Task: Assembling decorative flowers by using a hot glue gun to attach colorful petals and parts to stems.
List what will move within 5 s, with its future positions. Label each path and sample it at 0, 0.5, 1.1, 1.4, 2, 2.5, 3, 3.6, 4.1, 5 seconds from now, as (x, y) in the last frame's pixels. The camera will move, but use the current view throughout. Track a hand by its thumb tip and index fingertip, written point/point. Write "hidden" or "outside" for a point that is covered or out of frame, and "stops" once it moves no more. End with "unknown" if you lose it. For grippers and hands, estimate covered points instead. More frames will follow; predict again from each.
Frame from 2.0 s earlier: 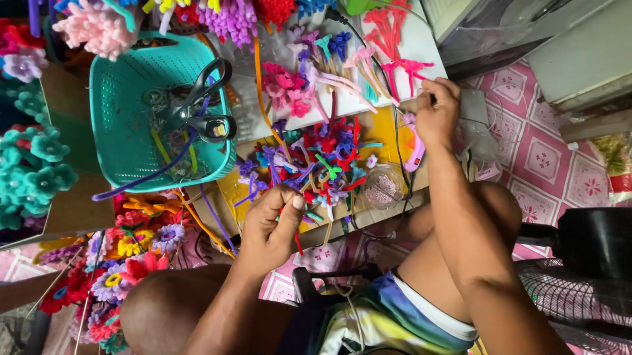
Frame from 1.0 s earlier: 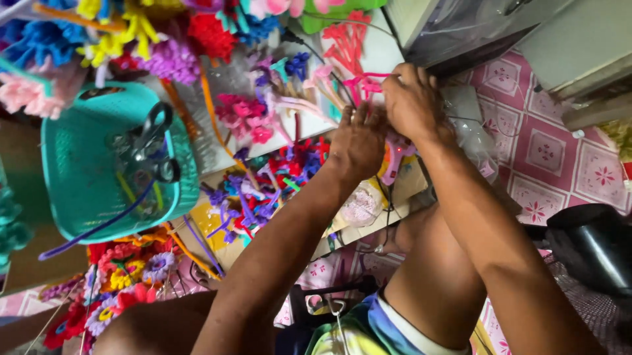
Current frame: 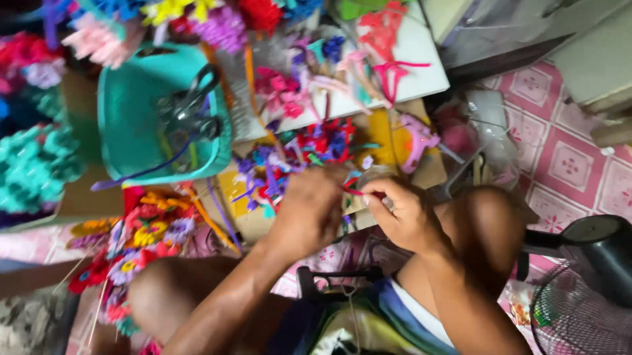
pink hot glue gun: (419, 137) (420, 135) (440, 146) (386, 215) (370, 213) (370, 211) (369, 213) (366, 214) (369, 211) (418, 130)
hot pink pipe-cleaner stem: (355, 192) (319, 182) (304, 182) (303, 185) (306, 186) (305, 186) (304, 187) (306, 187) (306, 187) (301, 185)
left hand: (342, 199)/(347, 195) (312, 193)/(319, 189) (306, 198)/(307, 194) (304, 203)/(306, 198) (307, 204)/(308, 199) (306, 203)/(308, 199) (305, 202)/(308, 198) (307, 204)/(311, 200) (309, 205)/(311, 202) (301, 200)/(304, 195)
right hand: (364, 196)/(358, 191) (409, 149)/(413, 153) (429, 153)/(429, 157) (369, 224)/(363, 216) (359, 232)/(369, 219) (359, 231)/(368, 218) (358, 234)/(367, 220) (356, 234)/(366, 222) (364, 227)/(369, 228) (414, 144)/(427, 154)

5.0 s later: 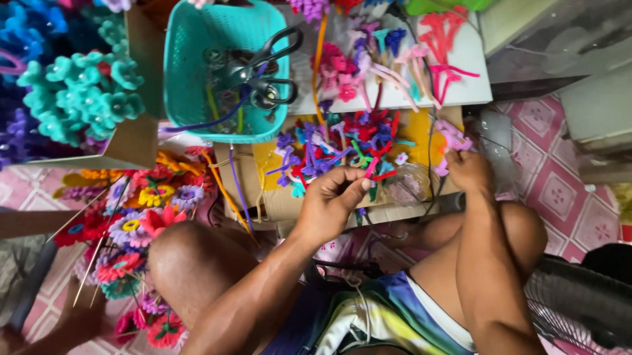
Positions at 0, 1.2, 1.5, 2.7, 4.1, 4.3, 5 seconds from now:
hot pink pipe-cleaner stem: (371, 169) (330, 127) (339, 136) (338, 139) (341, 142) (341, 142) (340, 147)
small pink pipe-cleaner flower head: hidden (367, 63) (354, 115) (356, 126) (357, 126) (360, 127) (339, 115)
left hand: (368, 184)/(371, 180) (332, 146)/(337, 131) (338, 151)/(341, 137) (329, 147)/(334, 145) (330, 147)/(340, 151) (329, 146)/(339, 150) (311, 139)/(315, 133)
right hand: (448, 153)/(456, 164) (373, 73)/(377, 64) (359, 119)/(364, 118) (361, 145)/(368, 130) (352, 160)/(348, 149) (360, 158)/(358, 151) (340, 168)/(334, 172)

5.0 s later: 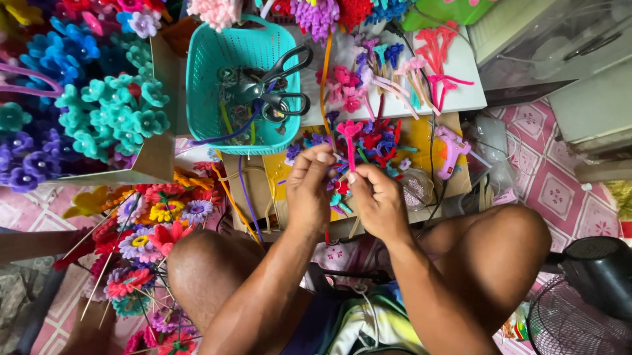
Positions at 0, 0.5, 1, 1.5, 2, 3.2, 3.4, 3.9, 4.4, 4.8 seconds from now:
hot pink pipe-cleaner stem: (352, 158) (351, 167) (356, 167) (354, 165) (473, 97) (468, 77) stops
small pink pipe-cleaner flower head: (349, 129) (341, 143) (352, 151) (348, 150) (477, 81) (459, 58) stops
hot pink pipe-cleaner stem: (461, 81) (461, 81) (461, 81) (461, 81) (461, 81) (456, 86) (454, 82) (413, 164) (365, 177) (356, 172)
left hand: (323, 152)/(326, 147) (349, 163)/(349, 166) (359, 173)/(361, 170) (357, 168)/(363, 167) (368, 183)/(368, 171) (368, 195)/(374, 202) (367, 196)/(367, 202) (385, 182)/(388, 164) (368, 184)/(376, 176) (357, 182)/(366, 166)
right hand: (351, 178)/(346, 182) (359, 183)/(353, 181) (363, 180)/(359, 183) (364, 173)/(362, 171) (476, 111)/(472, 112) (463, 90)/(462, 82) (465, 90)/(464, 89) (420, 176)/(418, 173) (448, 170)/(444, 179) (457, 168)/(466, 166)

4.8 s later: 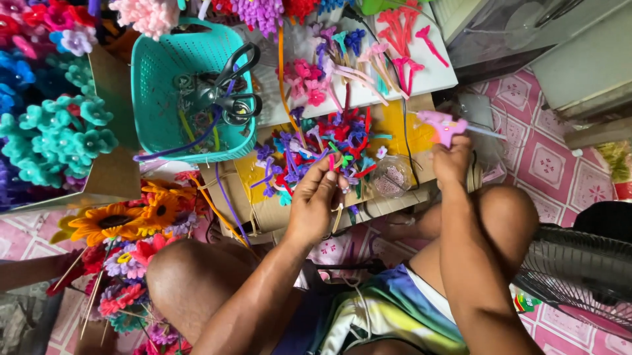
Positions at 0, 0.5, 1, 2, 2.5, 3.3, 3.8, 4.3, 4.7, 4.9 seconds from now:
pink hot glue gun: (444, 127) (444, 201) (398, 202) (401, 196) (395, 201) (399, 197) (411, 182) (435, 130) (424, 128) (414, 127)
hot pink pipe-cleaner stem: (331, 163) (347, 166) (339, 171) (339, 173) (338, 172) (340, 175) (343, 172) (346, 167) (316, 151) (301, 142)
left hand: (331, 173)/(338, 155) (343, 175)/(346, 170) (342, 178)/(346, 181) (344, 180)/(349, 183) (345, 180)/(349, 183) (346, 181)/(351, 186) (346, 180)/(350, 183) (346, 179)/(348, 182) (328, 169)/(331, 169) (319, 162)/(321, 153)
right hand: (440, 146)/(449, 142) (412, 208)/(414, 201) (384, 214)/(393, 206) (386, 211)/(398, 204) (385, 213)/(395, 207) (389, 212)/(398, 205) (403, 194)/(404, 201) (437, 127)/(434, 134) (431, 133)/(437, 141) (362, 108)/(361, 103)

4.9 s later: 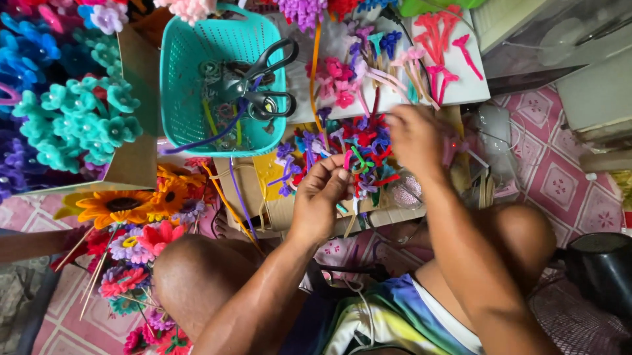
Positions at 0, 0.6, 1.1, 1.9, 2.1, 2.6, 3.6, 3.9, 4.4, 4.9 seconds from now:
hot pink pipe-cleaner stem: (348, 160) (338, 147) (349, 153) (353, 164) (355, 166) (350, 167) (355, 165) (356, 161) (381, 154) (466, 85)
small pink pipe-cleaner flower head: hidden (361, 108) (370, 160) (365, 154) (363, 158) (357, 154) (364, 150) (364, 143) (384, 129) (464, 64)
left hand: (345, 172)/(348, 162) (333, 159)/(339, 151) (341, 163)/(349, 154) (351, 173)/(354, 167) (349, 173)/(354, 175) (347, 170)/(352, 174) (348, 173)/(355, 175) (347, 171)/(357, 169) (347, 169)/(351, 156) (356, 193)/(362, 191)
right hand: (391, 120)/(391, 114) (371, 112)/(365, 103) (377, 153)/(365, 153) (370, 141)/(361, 139) (367, 145)/(357, 142) (362, 167)/(360, 161) (368, 176)/(368, 149) (362, 177)/(366, 160) (375, 171)/(373, 173) (470, 99)/(467, 96)

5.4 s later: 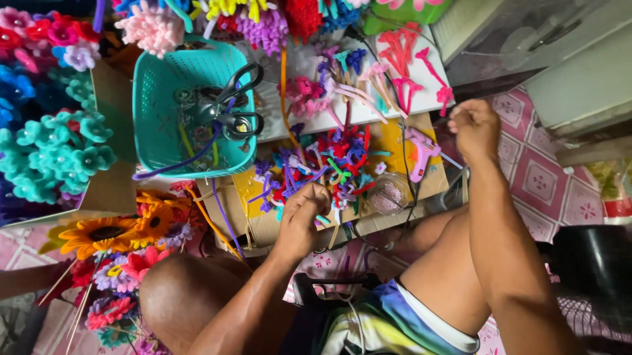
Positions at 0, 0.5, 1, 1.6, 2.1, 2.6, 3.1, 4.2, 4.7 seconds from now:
hot pink pipe-cleaner stem: (443, 108) (424, 95) (433, 104) (433, 104) (433, 104) (433, 104) (430, 120) (411, 117) (411, 117)
small pink pipe-cleaner flower head: (445, 95) (429, 77) (439, 89) (439, 89) (439, 89) (439, 89) (440, 106) (424, 107) (424, 107)
left hand: (323, 203)/(328, 209) (325, 204)/(329, 212) (329, 204)/(334, 215) (341, 208)/(337, 224) (370, 214)/(370, 209) (444, 168)/(442, 139) (379, 122)/(387, 130) (329, 195)/(327, 213) (285, 209)/(291, 208)
right hand: (460, 110)/(462, 106) (431, 108)/(433, 106) (434, 93)/(432, 92) (461, 97)/(456, 97) (438, 142)/(434, 140) (451, 161)/(450, 155) (428, 133)/(430, 141) (468, 154)/(464, 101) (277, 296)/(280, 229)

